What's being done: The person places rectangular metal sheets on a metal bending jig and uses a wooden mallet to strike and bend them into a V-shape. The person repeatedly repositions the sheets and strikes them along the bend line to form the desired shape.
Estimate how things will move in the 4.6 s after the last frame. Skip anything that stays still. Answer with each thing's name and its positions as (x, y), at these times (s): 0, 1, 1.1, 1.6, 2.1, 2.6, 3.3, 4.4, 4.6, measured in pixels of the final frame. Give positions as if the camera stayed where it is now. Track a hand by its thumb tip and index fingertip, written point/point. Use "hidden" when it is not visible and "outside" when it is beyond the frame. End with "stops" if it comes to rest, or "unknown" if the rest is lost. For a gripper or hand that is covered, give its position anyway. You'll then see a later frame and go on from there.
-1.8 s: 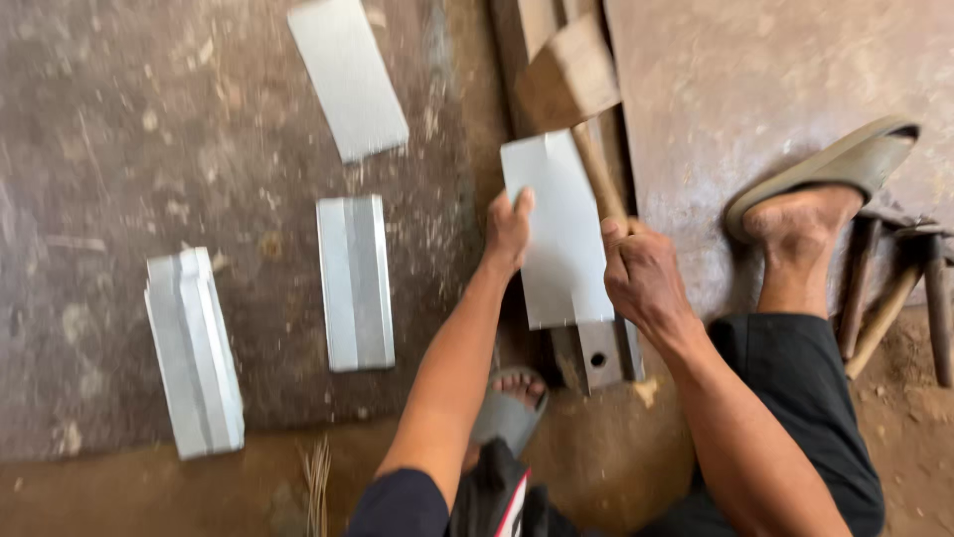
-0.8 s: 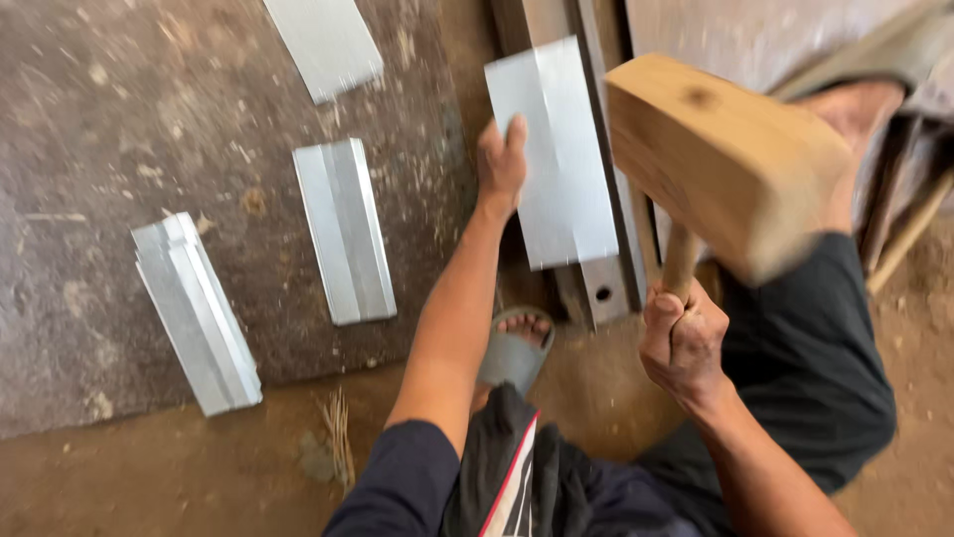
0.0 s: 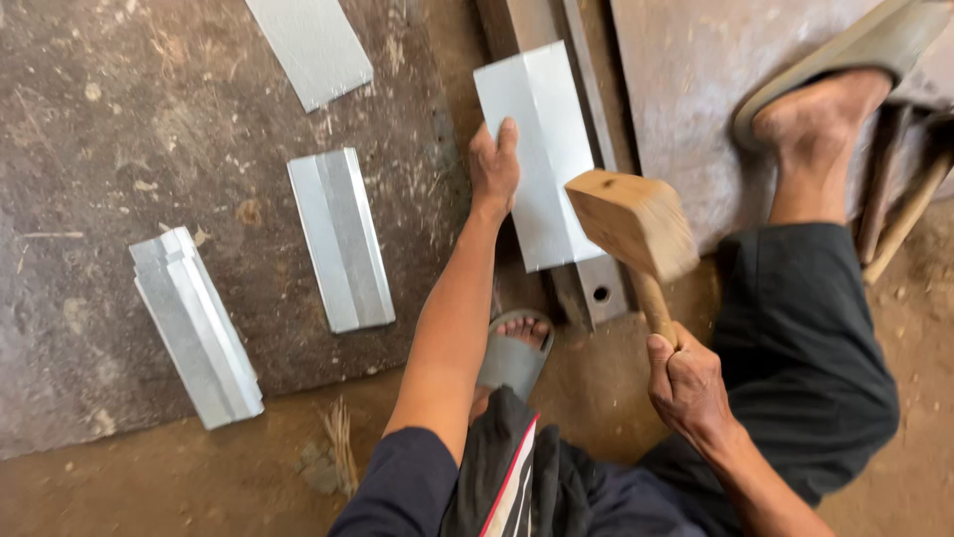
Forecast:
wooden mallet: (632, 227) (617, 262) (624, 273) (633, 312) (631, 303) (591, 276) (602, 161) (547, 56) (543, 106)
rectangular metal sheet: (540, 157) (545, 172) (543, 172) (545, 175) (542, 177) (551, 174) (545, 172) stops
left hand: (510, 122)/(513, 117) (533, 210)/(545, 221) (533, 208)/(544, 216) (534, 209)/(545, 219) (534, 216)/(542, 219) (531, 203)/(532, 195) (499, 129)/(519, 140) stops
right hand: (647, 335)/(651, 352) (636, 366)/(633, 383) (638, 375)/(633, 388) (625, 371)/(635, 378) (634, 382)/(631, 388) (632, 364)/(643, 384) (621, 270)/(613, 301) (584, 189)/(596, 218) (593, 226)/(605, 254)

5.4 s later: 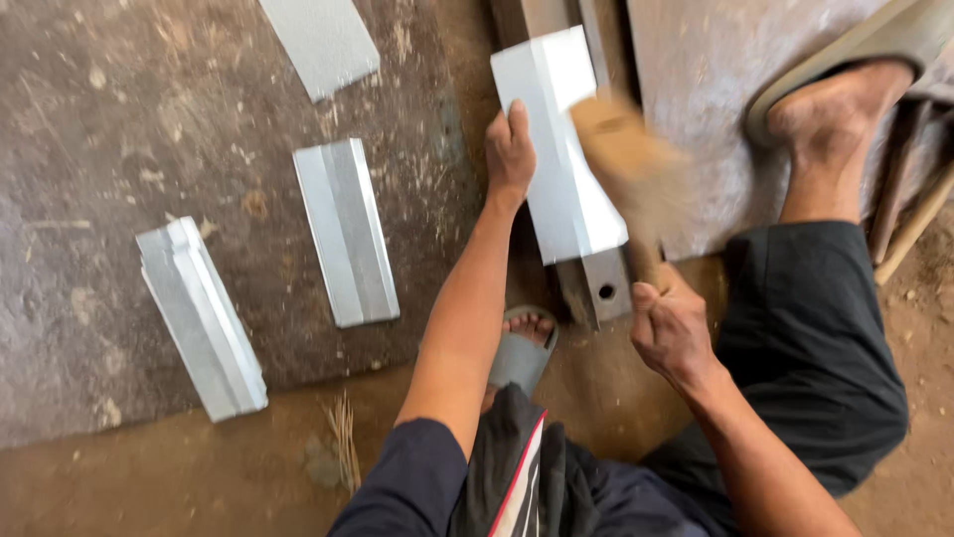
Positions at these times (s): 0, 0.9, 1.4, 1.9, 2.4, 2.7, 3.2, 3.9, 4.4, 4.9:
wooden mallet: (626, 161) (721, 184) (730, 192) (730, 193) (718, 210) (750, 390) (655, 277) (612, 92) outside (586, 80)
rectangular metal sheet: (559, 146) (564, 148) (551, 160) (526, 173) stops
left hand: (518, 99)/(531, 116) (518, 106)/(530, 109) (543, 168)/(527, 171) (527, 188)/(503, 192) (531, 189)/(509, 197) (533, 192)/(508, 197) (532, 188)/(508, 196) (533, 183)/(509, 194) stops
right hand: (639, 278)/(642, 301) (699, 245)/(691, 258) (606, 251)/(606, 241) (687, 284)/(707, 288) (691, 332)/(683, 350) (680, 398)/(669, 420) (668, 392)/(666, 404) (644, 199)/(641, 245) (659, 212)/(640, 240) (626, 220)/(635, 255)

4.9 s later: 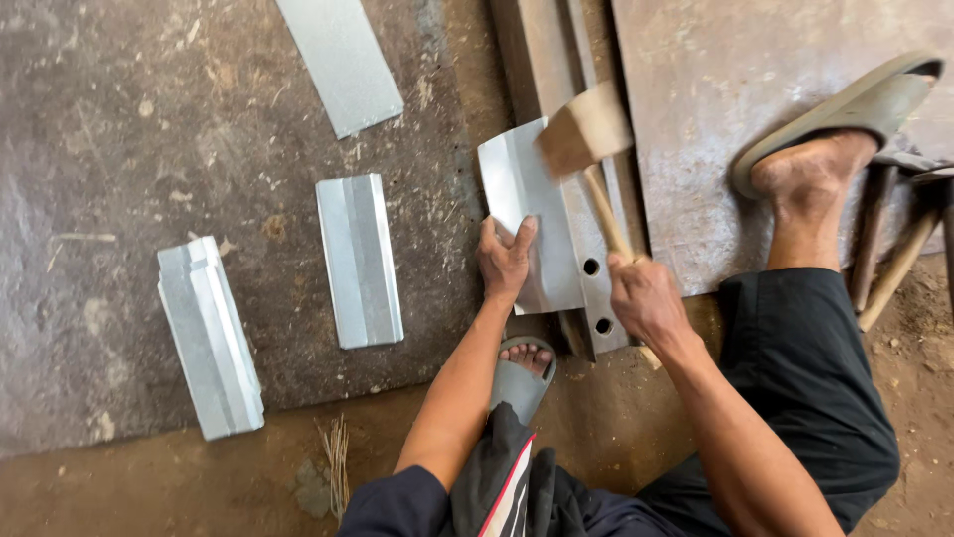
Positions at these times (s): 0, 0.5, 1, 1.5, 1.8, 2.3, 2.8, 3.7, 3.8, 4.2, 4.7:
wooden mallet: (584, 134) (611, 216) (634, 288) (698, 269) (698, 269) (698, 269) (707, 274) (654, 301) (701, 351) (634, 287) (608, 159)
rectangular metal sheet: (532, 218) (530, 214) (530, 214) (582, 244) (583, 334) (549, 221) (531, 210) stops
left hand: (532, 222)/(508, 227) (533, 223)/(508, 226) (529, 225)/(507, 229) (556, 270)/(545, 239) (591, 313)/(596, 279) (551, 236)/(531, 238) (535, 222)/(508, 224) (530, 225)/(496, 213) (529, 227)/(495, 217) (532, 220)/(496, 209) (533, 218)/(495, 211)
right hand: (618, 256)/(627, 289) (639, 326)/(641, 350) (654, 379)/(656, 405) (644, 318)/(677, 296) (612, 331)/(643, 345) (575, 245)/(585, 256) (657, 344)/(684, 349) (653, 402)/(645, 428) (655, 410)/(647, 429) (651, 391)/(652, 423) (640, 251)/(631, 290)

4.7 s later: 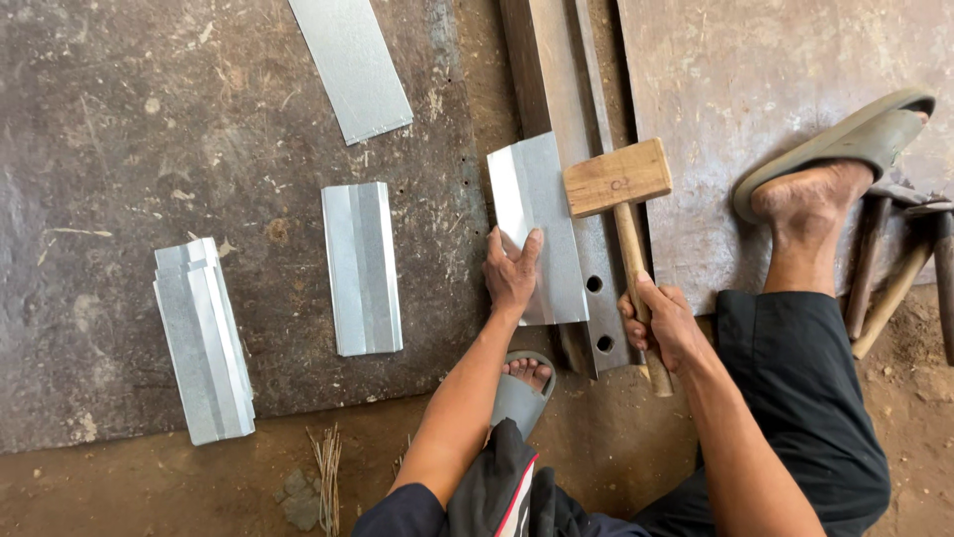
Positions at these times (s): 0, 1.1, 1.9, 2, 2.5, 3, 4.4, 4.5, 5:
wooden mallet: (617, 182) (690, 180) (651, 309) (651, 297) (693, 284) (693, 284) (658, 295) (698, 308) (884, 424)
rectangular metal sheet: (537, 230) (537, 227) (536, 225) (536, 227) (533, 228) (539, 261) (533, 218) stops
left hand: (538, 236)/(499, 226) (538, 238)/(510, 233) (536, 236)/(504, 226) (537, 236)/(504, 224) (514, 228)/(543, 230) (532, 258)/(581, 236) (547, 291)/(537, 269) stops
right hand: (643, 273)/(634, 311) (639, 283)/(633, 315) (657, 399)/(652, 419) (653, 405)/(649, 428) (671, 344)/(664, 349) (600, 350)/(594, 337) (659, 412)/(657, 439) (676, 426)/(660, 442) (712, 433)/(687, 429)

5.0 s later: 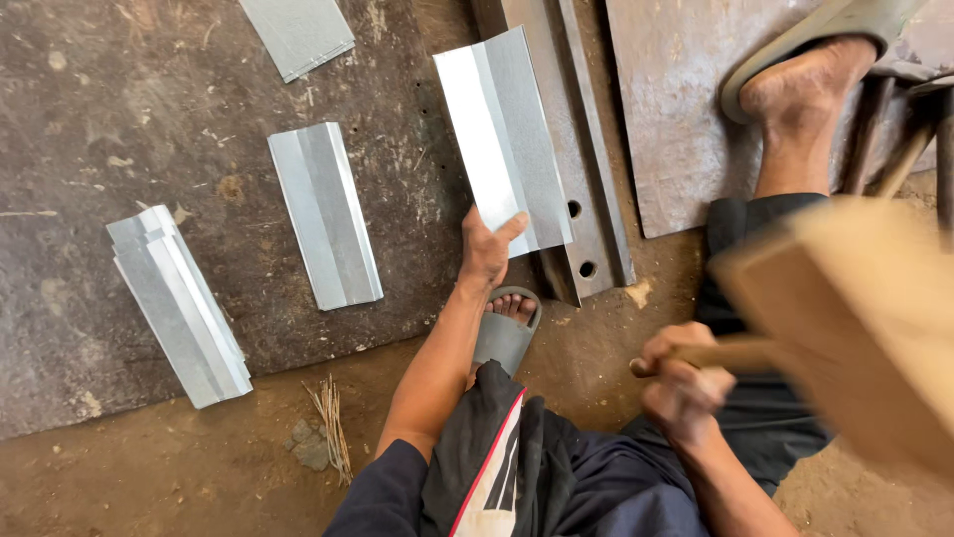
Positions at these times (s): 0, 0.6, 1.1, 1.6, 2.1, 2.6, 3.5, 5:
wooden mallet: (850, 328) (715, 133) (789, 290) (637, 183) (602, 120) (614, 92) (598, 88) (587, 201)
rectangular metal sheet: (502, 143) (503, 142) (500, 141) (501, 146) (512, 170) (509, 173) (509, 165) (507, 161)
left hand: (523, 217)/(513, 195) (522, 212)/(508, 186) (521, 216)/(505, 189) (522, 221)/(508, 195) (519, 197)/(456, 139) (530, 189)/(497, 112) (528, 179)/(503, 100) (527, 177)/(501, 97)
right hand: (684, 350)/(661, 347) (657, 280)/(633, 309) (668, 359)/(645, 368) (640, 300)/(634, 338) (563, 250)/(587, 272) (619, 215)/(607, 255) (615, 208)/(611, 255) (635, 309)/(632, 332)

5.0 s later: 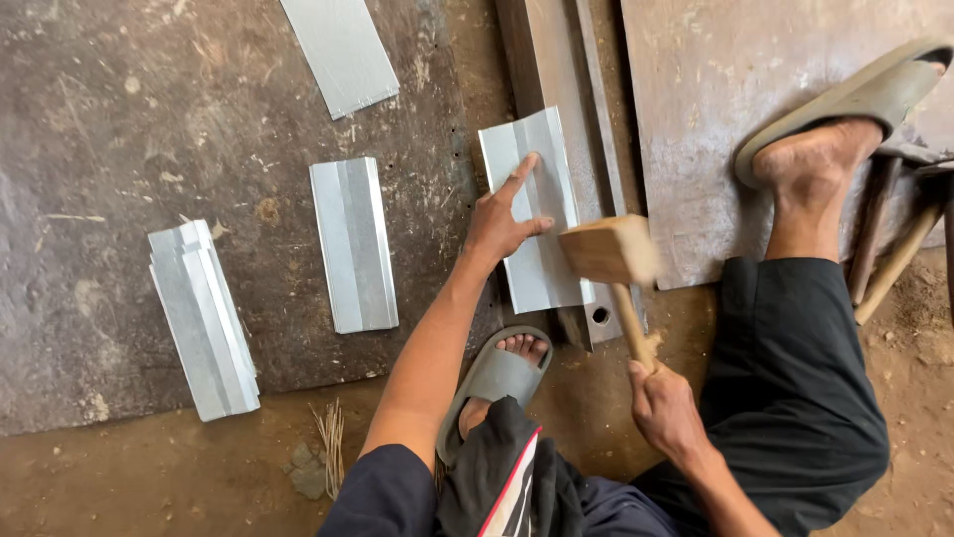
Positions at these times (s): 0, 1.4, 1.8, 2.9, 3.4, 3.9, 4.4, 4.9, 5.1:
wooden mallet: (610, 254) (841, 193) (774, 121) (621, 284) (688, 325) (850, 219) (649, 144) (685, 111) (680, 182)
left hand: (551, 226)/(533, 152) (552, 226)/(534, 151) (552, 238)/(521, 168) (558, 253)/(528, 181) (557, 252)/(526, 180) (559, 250)/(527, 176) (556, 249)/(524, 173) (553, 237)/(499, 178) (528, 231)/(528, 222)
right hand: (650, 362)/(647, 385) (709, 242)/(671, 262) (687, 268)/(667, 291) (655, 405)/(647, 436) (652, 417)/(638, 446) (702, 340)/(679, 353) (637, 275)/(631, 302) (658, 234)/(648, 270) (653, 285)/(675, 297)

